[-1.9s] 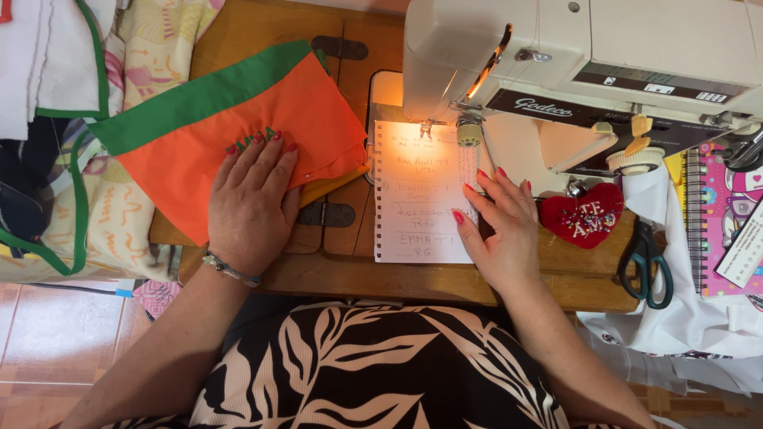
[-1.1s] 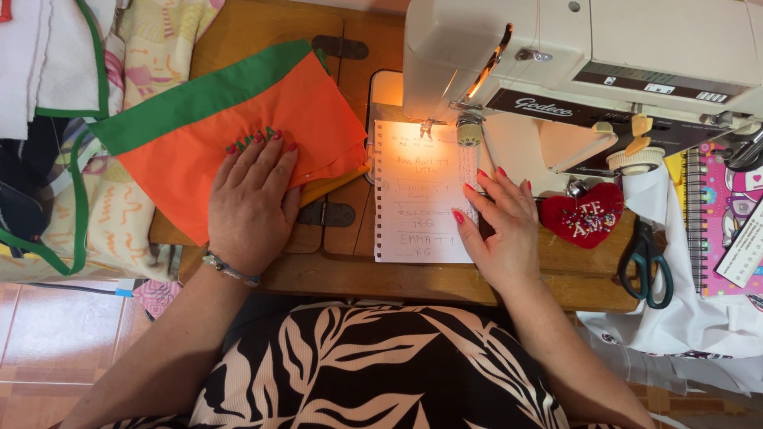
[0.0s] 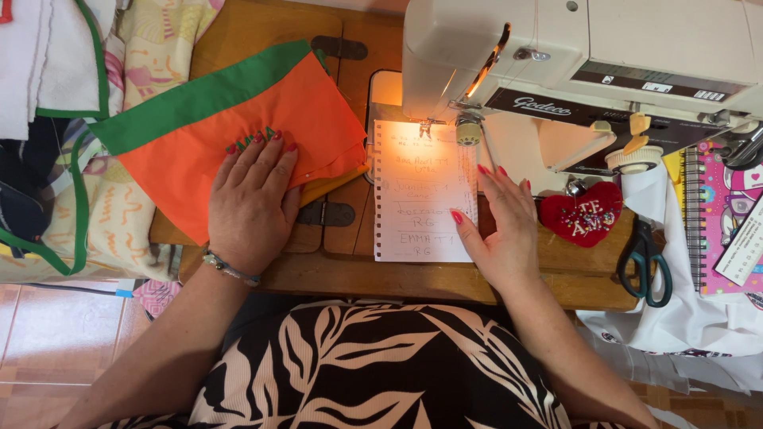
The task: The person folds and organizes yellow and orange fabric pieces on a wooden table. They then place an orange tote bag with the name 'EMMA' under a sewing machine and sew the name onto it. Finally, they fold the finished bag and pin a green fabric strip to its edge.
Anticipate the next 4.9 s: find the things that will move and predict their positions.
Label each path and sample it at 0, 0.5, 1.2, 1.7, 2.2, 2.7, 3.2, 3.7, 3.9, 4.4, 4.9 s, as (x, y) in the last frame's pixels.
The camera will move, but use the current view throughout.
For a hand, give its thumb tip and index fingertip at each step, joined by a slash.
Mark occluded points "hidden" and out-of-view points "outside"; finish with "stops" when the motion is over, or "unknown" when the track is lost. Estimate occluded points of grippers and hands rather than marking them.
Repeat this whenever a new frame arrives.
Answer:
left hand: (302, 180)/(294, 148) (300, 180)/(294, 148) (299, 182)/(296, 171) (299, 180)/(296, 168) (299, 179)/(297, 168) (299, 180)/(297, 168) (297, 181)/(296, 171) (298, 183)/(296, 172) (302, 189)/(297, 173) (156, 153)/(94, 115) (157, 131)/(126, 132)
right hand: (454, 213)/(477, 175) (449, 216)/(469, 186) (448, 220)/(457, 196) (448, 219)/(458, 201) (450, 217)/(457, 202) (471, 234)/(457, 240) (470, 233)/(457, 243) (471, 235)/(457, 243) (469, 236)/(457, 244) stops

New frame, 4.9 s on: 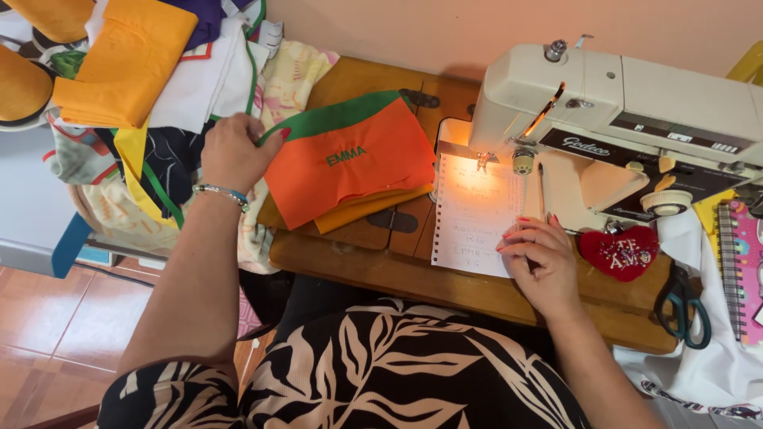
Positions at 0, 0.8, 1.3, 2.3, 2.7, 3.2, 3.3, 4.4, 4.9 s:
orange and green fabric piece embroidered EMMA: (343, 153) (428, 246) (422, 255) (417, 349) (431, 353) stops
orange and green fabric piece embroidered DAVID: hidden (348, 157) (348, 157) (348, 157) (348, 157) (348, 157) (348, 157) (352, 151) (368, 100)
left hand: (281, 138)/(258, 136) (403, 317)/(402, 325) (359, 226)/(336, 220) (445, 259)/(489, 232) (457, 289)/(485, 254) (361, 174)/(354, 127) (357, 205)/(358, 154) (355, 202)/(363, 166) (356, 74)/(376, 67)
right hand: (513, 253)/(502, 256) (469, 277)/(483, 240) (507, 258)/(515, 250) (558, 367)/(507, 367) (471, 293)/(474, 289) (461, 300)/(457, 266) (460, 306)/(456, 265) (461, 306)/(459, 272) (471, 303)/(461, 275)

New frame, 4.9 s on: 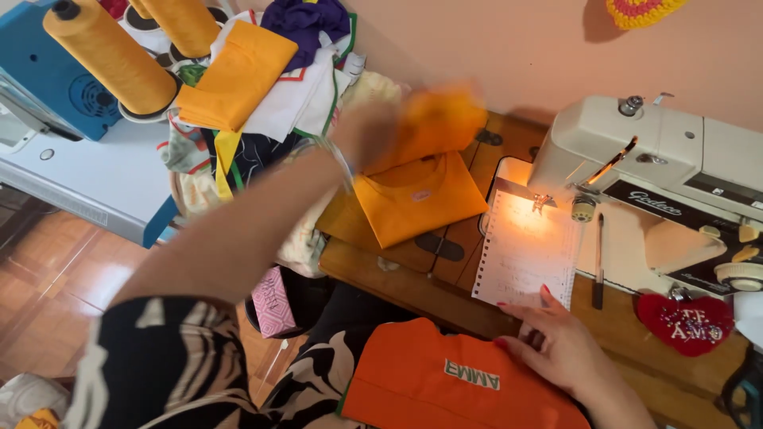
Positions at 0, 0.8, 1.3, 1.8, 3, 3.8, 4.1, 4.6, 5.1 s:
orange and green fabric piece embroidered DAVID: (429, 125) (272, 44) stops
handwritten sheet of notebook paper: (528, 250) (528, 250) (528, 250) (529, 253) (532, 269) outside outside outside outside
ballpoint pen with black cap: (598, 261) (598, 261) (598, 261) (598, 261) (598, 261) (598, 261) (598, 261) (598, 261) (718, 317)
left hand: (422, 100)/(442, 96) (376, 168)/(378, 153) (464, 224)/(459, 195) (517, 290)/(531, 234) (484, 331)/(531, 285) outside outside (615, 305)/(636, 310) (481, 335)/(505, 312)
right hand: (506, 341)/(499, 310) (502, 337)/(503, 310) (555, 292)/(550, 287) (546, 197)/(551, 185) (569, 296)/(575, 284) outside outside outside (583, 272)/(586, 256)

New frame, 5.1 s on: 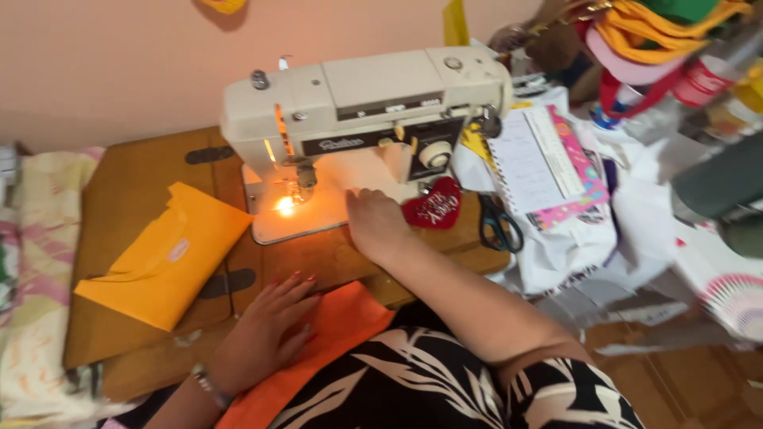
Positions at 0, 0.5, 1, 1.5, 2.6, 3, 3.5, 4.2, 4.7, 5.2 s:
orange and green fabric piece embroidered EMMA: (320, 340) (320, 340) (320, 340) (320, 340) (320, 352) (321, 345) (397, 287) (387, 292) (324, 263) (324, 263)
folded yellow shirt: (167, 259) (167, 259) (167, 259) (167, 259) (167, 259) (173, 246) (173, 251) (144, 274) stops
ballpoint pen with black cap: (450, 186) (540, 181) (529, 154) (518, 156) stops
left hand: (313, 331)/(320, 298) (294, 336)/(310, 313) (291, 334)/(307, 314) (292, 334)/(309, 315) (263, 323)/(276, 313) (200, 277)/(183, 252) (203, 276)/(177, 251) (345, 290)/(327, 278) (271, 244)/(258, 225) (304, 337)/(311, 287)
right hand: (361, 222)/(356, 208) (554, 210)/(548, 203) (531, 180)/(548, 163) (528, 186)/(534, 179) (354, 347)/(332, 333) (370, 328)/(364, 327) (433, 282)/(422, 281) (378, 277)/(373, 276) (351, 238)/(334, 221) (350, 298)/(337, 245)

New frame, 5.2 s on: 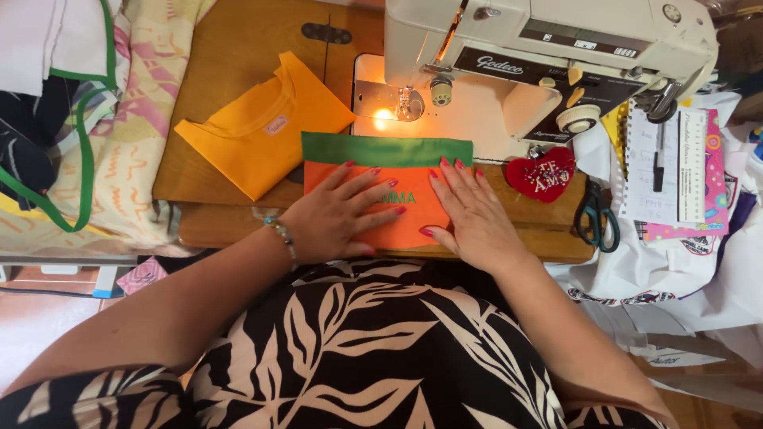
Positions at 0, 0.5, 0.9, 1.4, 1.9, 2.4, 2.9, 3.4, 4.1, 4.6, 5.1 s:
orange and green fabric piece embroidered EMMA: (387, 191) (394, 191) (390, 194) (402, 202) (415, 214) (414, 217) (393, 264) (423, 263) (432, 252) (353, 247) (393, 269)
left hand: (378, 254)/(401, 209) (343, 238)/(352, 201) (331, 186)/(318, 175) (302, 192)/(283, 177) (326, 199)/(317, 197) (136, 275)/(107, 246) (355, 226)/(338, 222) (162, 306)/(163, 247) (377, 281)/(370, 283) (326, 215)/(336, 204) (397, 257)/(389, 241)
right hand: (427, 234)/(433, 177) (439, 240)/(446, 182) (378, 167)/(370, 158) (344, 168)/(347, 143) (359, 185)/(358, 165) (367, 178)/(368, 173) (388, 220)/(386, 212) (441, 208)/(437, 211) (480, 211)/(480, 208) (438, 262)/(440, 248) (429, 247)/(453, 224)

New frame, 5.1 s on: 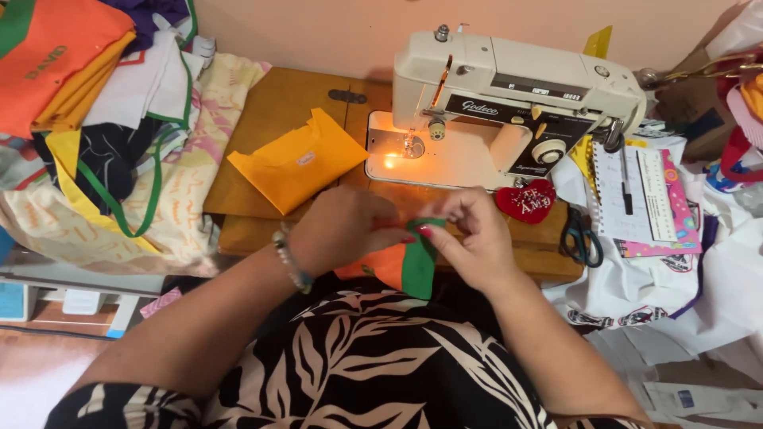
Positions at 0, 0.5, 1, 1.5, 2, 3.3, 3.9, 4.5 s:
orange and green fabric piece embroidered EMMA: (399, 260) (410, 274) (410, 272) (409, 275) (409, 279) (408, 274) (403, 260) (397, 258)
red heart-shaped pincushion: (526, 200) (526, 200) (526, 200) (526, 200) (526, 200) (526, 200) (524, 196) (502, 201)
left hand: (403, 235)/(396, 227) (414, 240)/(425, 227) (419, 251)/(422, 227) (417, 249)/(424, 229) (417, 249)/(429, 239) (415, 253)/(419, 252) (415, 246)/(419, 247) (407, 237)/(415, 236)
right hand: (428, 230)/(446, 210) (442, 242)/(450, 232) (431, 254)/(439, 235) (435, 251)/(440, 237) (434, 251)/(435, 243) (482, 217)/(479, 212) (531, 206)/(534, 197) (530, 196)/(531, 200)

